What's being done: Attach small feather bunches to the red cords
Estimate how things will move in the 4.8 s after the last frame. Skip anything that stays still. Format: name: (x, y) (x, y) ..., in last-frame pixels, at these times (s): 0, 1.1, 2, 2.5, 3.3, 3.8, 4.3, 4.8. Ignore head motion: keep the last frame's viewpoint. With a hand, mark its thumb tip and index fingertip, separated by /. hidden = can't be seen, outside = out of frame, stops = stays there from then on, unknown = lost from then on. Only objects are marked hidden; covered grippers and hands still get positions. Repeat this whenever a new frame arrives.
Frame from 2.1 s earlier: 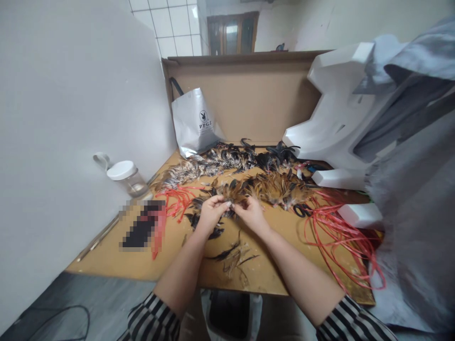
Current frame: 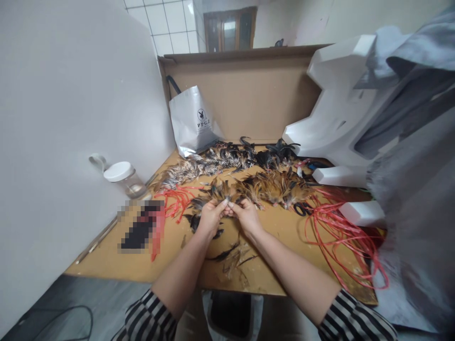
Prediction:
brown feather bunch: (227, 193) (229, 192) (231, 191) (231, 191) (234, 188) (265, 188) stops
left hand: (229, 201)/(227, 204) (229, 202)/(226, 202) (233, 204)/(230, 202) (233, 205)/(232, 204) (229, 202)/(228, 199) (225, 200)/(226, 197) (220, 197)/(222, 194) (220, 197)/(221, 194)
right hand: (229, 203)/(232, 204) (232, 201)/(237, 205) (233, 199)/(239, 204) (234, 200)/(238, 204) (238, 197)/(243, 202) (268, 196)/(272, 203) (270, 194)/(271, 199) (260, 195)/(260, 188)

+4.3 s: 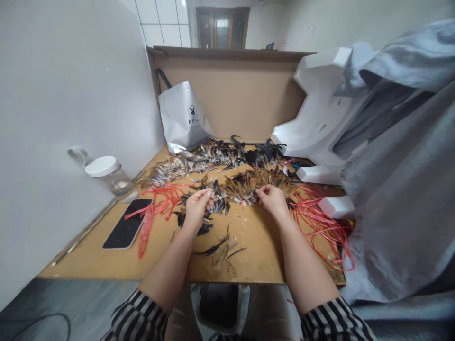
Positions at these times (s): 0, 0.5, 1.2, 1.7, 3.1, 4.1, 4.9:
dark feather bunch: (203, 225) (203, 225) (203, 225) (195, 221) (202, 198) (207, 196) (210, 196)
left hand: (210, 193)/(212, 190) (210, 193)/(211, 190) (180, 185)/(181, 182) (171, 186)/(174, 184) (201, 197)/(198, 198) (205, 199)/(205, 201) (208, 199)/(208, 199)
right hand: (257, 190)/(259, 195) (249, 191)/(248, 185) (218, 216)/(216, 218) (208, 221)/(209, 225) (205, 209)/(206, 205) (210, 203)/(210, 201) (213, 199)/(217, 200)

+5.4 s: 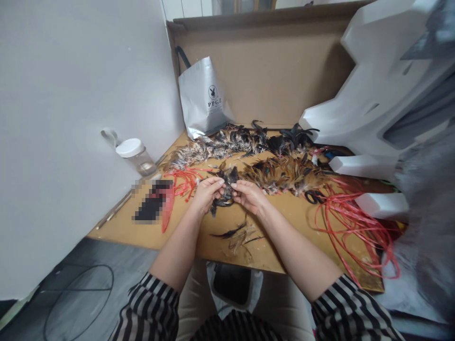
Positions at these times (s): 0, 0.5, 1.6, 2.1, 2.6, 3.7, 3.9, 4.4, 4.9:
dark feather bunch: (228, 181) (227, 181) (228, 180) (229, 180) (229, 182) (242, 179) (243, 179) (237, 183) (236, 184)
left hand: (224, 182)/(224, 183) (222, 182)/(221, 182) (223, 187)/(224, 187) (223, 184)/(224, 185) (219, 181)/(220, 179) (234, 202)/(235, 202) (234, 197)/(233, 203) (233, 193)/(233, 191) (235, 198)/(233, 196)
right hand: (232, 185)/(237, 188) (232, 184)/(238, 186) (234, 185)/(238, 185) (235, 187)/(234, 185) (230, 193)/(226, 190) (246, 179)/(247, 177) (245, 180)/(245, 180) (238, 194)/(241, 196) (237, 196)/(240, 198)

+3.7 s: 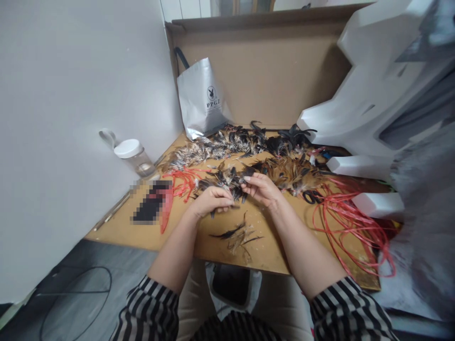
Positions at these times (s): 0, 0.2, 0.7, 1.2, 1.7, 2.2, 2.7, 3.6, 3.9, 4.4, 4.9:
dark feather bunch: (240, 180) (241, 179) (236, 184) (235, 185) (234, 185) (232, 180) stops
left hand: (232, 203)/(234, 203) (232, 198)/(232, 203) (232, 193)/(231, 191) (233, 199)/(231, 196) (233, 200)/(231, 198) (226, 187)/(225, 186) (230, 191)/(229, 190) stops
right hand: (244, 179)/(245, 178) (243, 181)/(244, 181) (237, 194)/(240, 196) (236, 196)/(239, 198) (235, 197)/(237, 199) (237, 182)/(241, 186) (234, 186)/(236, 189) (235, 182)/(239, 188) (233, 183)/(236, 188) (235, 182)/(240, 186) (236, 183)/(242, 186)

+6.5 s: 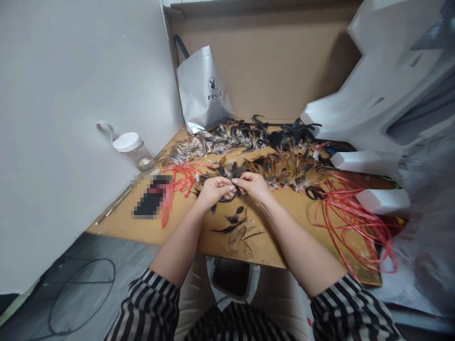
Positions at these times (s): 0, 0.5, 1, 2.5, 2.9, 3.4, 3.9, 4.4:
dark feather bunch: (234, 175) (227, 169) (213, 163) (234, 183) (231, 175) (231, 174) (226, 171) (217, 166)
left hand: (236, 187)/(233, 186) (224, 177)/(223, 178) (214, 171)/(214, 172) (232, 192)/(231, 193) (228, 182)/(228, 182) (230, 185)/(230, 185) (225, 179)/(222, 178) (219, 175)/(218, 175)
right hand: (233, 180)/(238, 184) (234, 178)/(234, 179) (214, 217)/(211, 212) (236, 195)/(240, 196) (237, 179)/(242, 181) (232, 180)/(237, 183) (231, 184)/(232, 185) (230, 195)/(230, 198)

